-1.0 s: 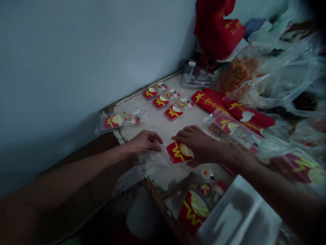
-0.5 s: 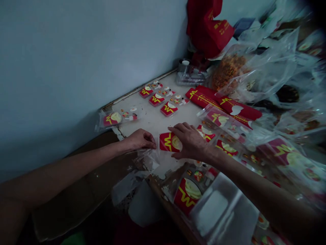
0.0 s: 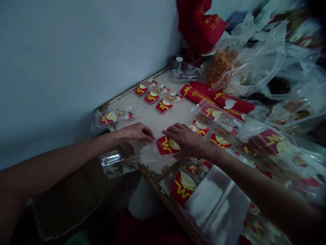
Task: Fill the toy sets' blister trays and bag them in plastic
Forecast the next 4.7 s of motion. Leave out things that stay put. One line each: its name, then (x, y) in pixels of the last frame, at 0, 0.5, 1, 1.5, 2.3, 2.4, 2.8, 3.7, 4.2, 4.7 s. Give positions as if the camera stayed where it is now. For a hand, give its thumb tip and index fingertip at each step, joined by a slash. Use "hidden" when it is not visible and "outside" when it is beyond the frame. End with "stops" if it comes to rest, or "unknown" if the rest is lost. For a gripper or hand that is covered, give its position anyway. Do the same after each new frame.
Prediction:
red fries toy blister tray: (174, 144) (159, 144) (162, 140) (160, 139) (155, 140) (154, 139) (142, 137) (114, 117) stops
clear plastic sleeve bag: (130, 157) (134, 145) (136, 142) (142, 139) (143, 140) (142, 139) (136, 138) (112, 118) stops
clear plastic sleeve bag: hidden hidden hidden hidden hidden hidden hidden hidden (193, 164) (143, 135)
left hand: (155, 143)/(154, 140) (152, 134)/(158, 123) (153, 147)/(149, 138) unknown
right hand: (175, 154)/(163, 134) (155, 155)/(151, 132) (175, 158)/(175, 142) (170, 161)/(174, 141) (169, 145)/(169, 145) (167, 145)/(168, 146) (156, 139)/(158, 139) (223, 125)/(223, 125) (201, 113)/(197, 109) (176, 112)/(160, 102)

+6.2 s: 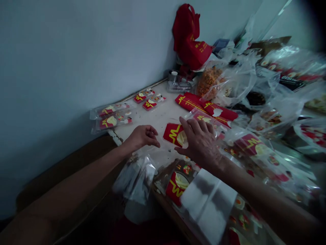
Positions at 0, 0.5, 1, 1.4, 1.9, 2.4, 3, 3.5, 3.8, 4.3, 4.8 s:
red fries toy blister tray: (184, 136) (180, 155) (176, 135) (191, 137) (194, 142) (180, 148) (157, 147) (154, 146) (153, 146) (147, 146) (138, 146)
clear plastic sleeve bag: (139, 174) (138, 152) (147, 159) (145, 156) (149, 160) (137, 158) (127, 148) (131, 146) (132, 144) (133, 146) (127, 146)
left hand: (161, 147)/(156, 137) (154, 139)/(153, 132) (152, 144)/(152, 141) (151, 138)/(147, 137) (163, 148)/(154, 142) (160, 139)/(157, 133) (150, 138)/(153, 124) (143, 150)/(144, 146) (144, 146)/(144, 146) (147, 143)/(147, 141) (142, 143)/(142, 141)
right hand: (177, 146)/(179, 117) (177, 163)/(167, 141) (169, 144)/(171, 121) (182, 145)/(187, 120) (185, 148)/(188, 122) (175, 160)/(167, 136) (154, 158)/(146, 134) (166, 163)/(164, 146) (164, 163)/(164, 147) (164, 147)/(164, 148) (151, 145)/(150, 147)

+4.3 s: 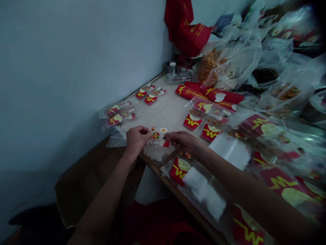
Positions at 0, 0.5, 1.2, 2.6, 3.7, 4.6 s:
red fries toy blister tray: (151, 136) (144, 138) (130, 128) stops
red fries toy blister tray: (154, 96) (154, 96) (154, 96) (159, 99) (226, 107) (215, 116)
clear plastic sleeve bag: (139, 137) (134, 138) (127, 129) stops
clear plastic sleeve bag: hidden hidden hidden (152, 113) (175, 130) (177, 133)
left hand: (150, 133)/(149, 132) (144, 133)/(145, 132) (167, 121)/(164, 118) (156, 117)/(159, 115) (183, 120)/(179, 122) (186, 121)/(179, 118)
right hand: (165, 134)/(165, 137) (152, 134)/(152, 136) (182, 96)/(182, 95) (163, 107)/(153, 98) (214, 121)/(212, 95) (203, 125)/(208, 104)

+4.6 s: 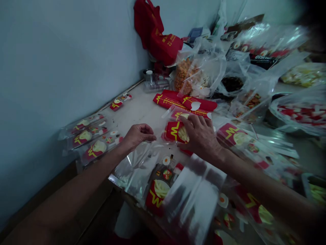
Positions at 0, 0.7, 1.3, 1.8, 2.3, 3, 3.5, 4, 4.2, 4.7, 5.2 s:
red fries toy blister tray: (186, 133) (170, 149) (134, 143) (133, 146) (127, 145) (94, 139) (85, 137) stops
red fries toy blister tray: (120, 102) (120, 102) (120, 102) (120, 102) (120, 102) (120, 102) (120, 102) (120, 102) (120, 102) (123, 102) (171, 119)
clear plastic sleeve bag: (137, 167) (131, 171) (115, 153) (120, 150) (120, 147) (92, 142) (82, 139) stops
clear plastic sleeve bag: hidden hidden hidden hidden hidden hidden hidden (166, 174) (128, 158) (134, 161) (136, 164)
left hand: (159, 139)/(153, 134) (147, 151)/(149, 145) (117, 150)/(117, 140) (113, 143)/(118, 143) (112, 143)/(114, 145) (100, 149)/(101, 127) (193, 170)/(182, 159) (168, 148)/(169, 150) (125, 142)/(125, 146) (136, 149)/(138, 149) (146, 148)/(147, 150)
right hand: (178, 140)/(180, 118) (169, 161)/(157, 138) (123, 157)/(128, 137) (113, 151)/(115, 125) (139, 160)/(144, 158) (109, 132)/(115, 134) (174, 117)/(179, 118) (149, 111)/(149, 109) (131, 106)/(120, 99) (126, 108)/(120, 99) (169, 132)/(160, 108)

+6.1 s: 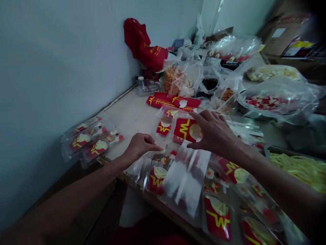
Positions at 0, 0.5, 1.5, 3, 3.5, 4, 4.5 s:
red fries toy blister tray: (196, 132) (185, 140) (168, 149) (165, 156) (166, 155) (165, 148) (155, 148)
clear plastic sleeve bag: (150, 169) (148, 169) (129, 167) (148, 158) (156, 156) (157, 149) (153, 147)
left hand: (163, 149)/(154, 147) (164, 150)/(159, 142) (147, 145)/(146, 144) (150, 146)/(149, 147) (159, 150)/(159, 149) (156, 149)/(157, 149) (164, 155)/(167, 157)
right hand: (187, 143)/(187, 112) (177, 149)/(176, 121) (164, 160)/(154, 139) (158, 167)/(163, 150) (161, 164)/(166, 149) (161, 158)/(167, 132) (171, 159)/(173, 159)

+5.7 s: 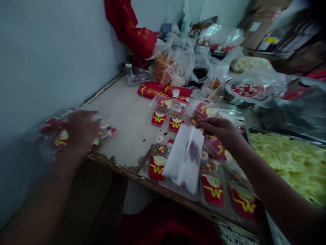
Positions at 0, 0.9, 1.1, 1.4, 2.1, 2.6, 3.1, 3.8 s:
red fries toy blister tray: (160, 116) (160, 116) (156, 115) (151, 119) (133, 117) (123, 124) (129, 137) (137, 152)
clear plastic sleeve bag: (186, 155) (137, 139) (131, 147) (130, 150) (122, 164) (102, 182) (105, 193) (93, 198)
left hand: (123, 123)/(120, 120) (132, 128)/(126, 132) (131, 129)/(128, 128) (133, 134)/(129, 138) (122, 147)/(117, 151) (112, 159)/(105, 163) (117, 162)/(112, 160) (117, 158)/(116, 153)
right hand: (198, 123)/(196, 123) (167, 119)/(152, 112) (164, 119)/(149, 115) (157, 125)/(143, 118) (133, 132)/(116, 111) (124, 138)/(104, 118) (131, 148)/(112, 129) (139, 162)/(121, 146)

